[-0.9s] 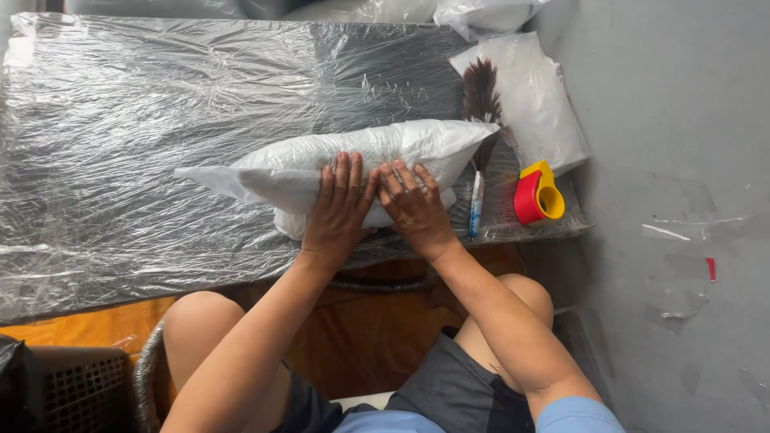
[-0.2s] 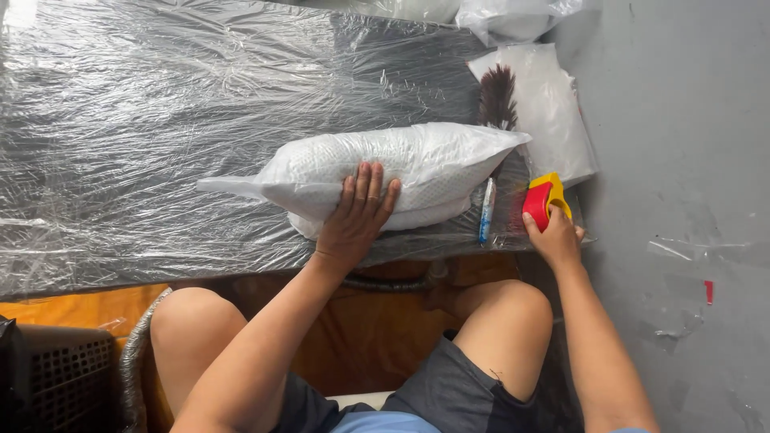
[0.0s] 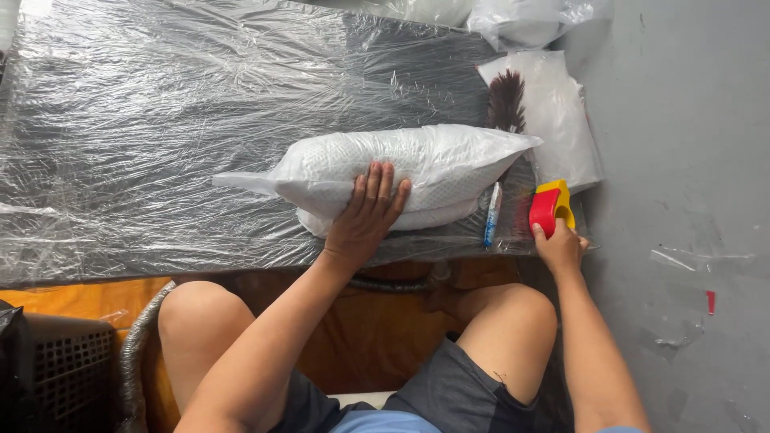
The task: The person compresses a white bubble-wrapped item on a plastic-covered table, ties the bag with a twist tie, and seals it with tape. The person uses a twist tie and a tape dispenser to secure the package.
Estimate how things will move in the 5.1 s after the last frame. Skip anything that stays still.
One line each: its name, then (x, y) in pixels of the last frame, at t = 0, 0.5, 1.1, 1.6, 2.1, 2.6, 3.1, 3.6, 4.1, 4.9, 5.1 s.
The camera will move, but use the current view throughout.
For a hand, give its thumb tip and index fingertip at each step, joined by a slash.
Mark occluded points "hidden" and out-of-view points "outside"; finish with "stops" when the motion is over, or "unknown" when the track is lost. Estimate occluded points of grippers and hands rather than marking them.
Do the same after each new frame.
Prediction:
white plastic-wrapped package: (387, 177) (384, 175) (377, 175) (374, 176) (368, 172) (375, 158) (375, 166) (380, 166) (384, 169) (386, 179) (389, 191)
red and yellow tape dispenser: (551, 208) (623, 190) (406, 151) (401, 150) (388, 161) (400, 259) (404, 274) (408, 287) (407, 275) (408, 278) (409, 281)
left hand: (388, 209)/(408, 182) (392, 206)/(409, 179) (393, 204)/(404, 175) (386, 201)/(393, 173) (374, 191)/(379, 163) (398, 187)/(375, 152) (381, 186)/(381, 157) (379, 188)/(381, 159) (378, 196)/(387, 167) (381, 213)/(390, 187) (391, 237)/(397, 211)
right hand: (534, 225)/(552, 226) (656, 198)/(619, 217) (427, 114)/(420, 137) (407, 113)/(408, 132) (394, 140)/(394, 157) (412, 268)/(405, 273) (417, 290)/(407, 286) (422, 313)/(410, 305) (417, 291)/(414, 279) (420, 283)/(411, 285) (420, 282)/(413, 290)

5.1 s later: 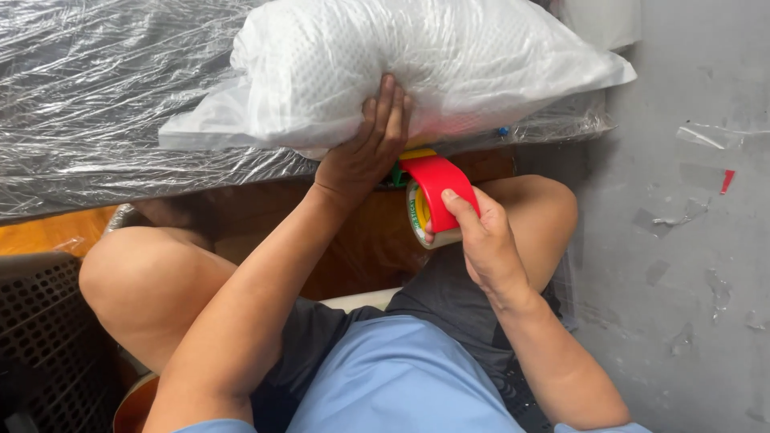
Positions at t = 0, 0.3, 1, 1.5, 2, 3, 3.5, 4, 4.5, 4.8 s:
white plastic-wrapped package: (397, 67) (399, 82) (396, 87) (395, 88) (398, 85) (403, 48) (402, 45) (391, 41) (396, 38) (398, 41)
red and yellow tape dispenser: (438, 197) (439, 187) (443, 160) (445, 158) (450, 175) (588, 80) (575, 87) stops
left hand: (402, 135)/(408, 97) (402, 142)/(410, 108) (401, 139)/(410, 102) (402, 136)/(412, 100) (401, 135)/(413, 100) (392, 107)/(406, 68) (392, 102)/(401, 59) (389, 97)/(394, 49) (391, 86)/(399, 44) (384, 90)/(401, 45)
right hand: (445, 193)/(433, 202) (448, 169)/(439, 190) (440, 111)/(438, 136) (442, 108)/(438, 136) (449, 144)/(443, 169) (560, 96)/(575, 105) (440, 174)/(428, 173) (416, 133)/(411, 125) (415, 115)/outside (420, 107)/(415, 1)

